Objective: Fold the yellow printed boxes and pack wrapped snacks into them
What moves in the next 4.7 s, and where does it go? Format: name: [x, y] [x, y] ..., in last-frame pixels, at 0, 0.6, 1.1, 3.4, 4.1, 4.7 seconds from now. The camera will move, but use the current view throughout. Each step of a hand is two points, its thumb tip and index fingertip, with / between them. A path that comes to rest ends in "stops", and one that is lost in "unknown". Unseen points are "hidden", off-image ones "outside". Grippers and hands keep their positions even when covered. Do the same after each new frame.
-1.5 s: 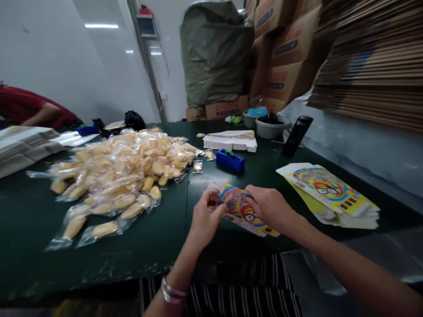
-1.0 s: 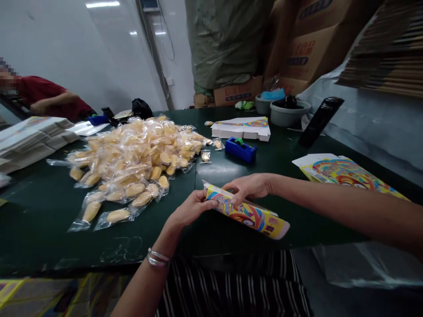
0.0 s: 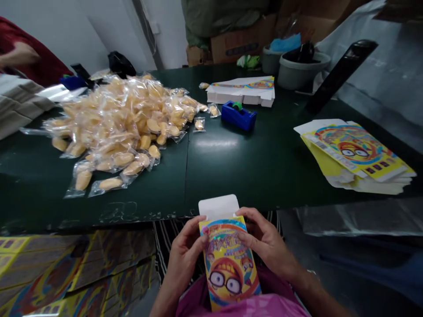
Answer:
yellow printed box: [229, 260] [235, 272] [241, 268] [220, 232] [195, 173] [205, 181]
left hand: [207, 230]/[207, 219] [211, 237]/[215, 240] [229, 222]/[223, 231] [211, 211]/[208, 208] [201, 194]/[216, 188] [206, 198]/[213, 185]
right hand: [238, 229]/[235, 217] [246, 239]/[250, 236] [247, 220]/[249, 224] [249, 112]/[249, 115] [230, 185]/[229, 199] [206, 182]/[211, 182]

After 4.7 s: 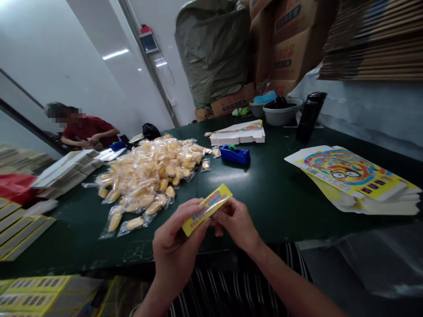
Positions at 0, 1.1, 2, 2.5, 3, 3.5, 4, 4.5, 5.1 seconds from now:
yellow printed box: [207, 211] [243, 204] [242, 212] [243, 209] [241, 209] [243, 208] [243, 205] [244, 208] [238, 230]
handful of wrapped snacks: [149, 210] hidden [215, 216] [220, 210] [218, 210] hidden hidden hidden hidden
single wrapped snack: hidden hidden [177, 204] [177, 204] [186, 200] [219, 200] [220, 198] hidden hidden
right hand: [210, 213]/[215, 214] [249, 204]/[240, 189] [258, 224]/[242, 199] [256, 220]/[245, 197] [254, 221]/[244, 197] [255, 221]/[246, 196] [256, 220]/[246, 195] [256, 224]/[243, 198] [241, 213]/[236, 191]

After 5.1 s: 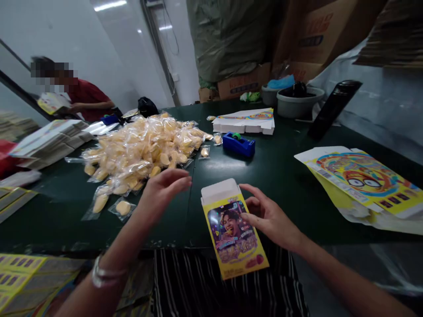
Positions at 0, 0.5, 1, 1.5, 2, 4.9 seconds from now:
yellow printed box: [234, 232] outside outside outside outside [231, 229]
left hand: [202, 188]/[201, 183] [215, 287]/[213, 276] [209, 288]/[214, 292] [217, 284]/[216, 289] [212, 280]/[220, 276] [213, 207]/[214, 208]
right hand: [240, 214]/[236, 187] [251, 299]/[244, 273] [252, 299]/[251, 287] [241, 279]/[241, 282] [249, 286]/[242, 272] [251, 138]/[250, 142]

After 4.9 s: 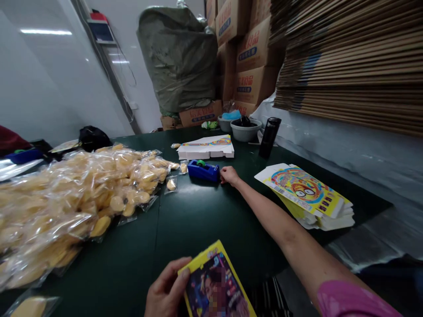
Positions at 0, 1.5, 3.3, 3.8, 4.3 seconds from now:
yellow printed box: [215, 286] [177, 278] hidden hidden hidden
yellow printed box: [301, 188] [301, 188] hidden [268, 190] [240, 217]
left hand: [189, 262]/[190, 259] [154, 291]/[148, 278] unknown
right hand: [218, 165]/[218, 168] [176, 254]/[198, 236] unknown

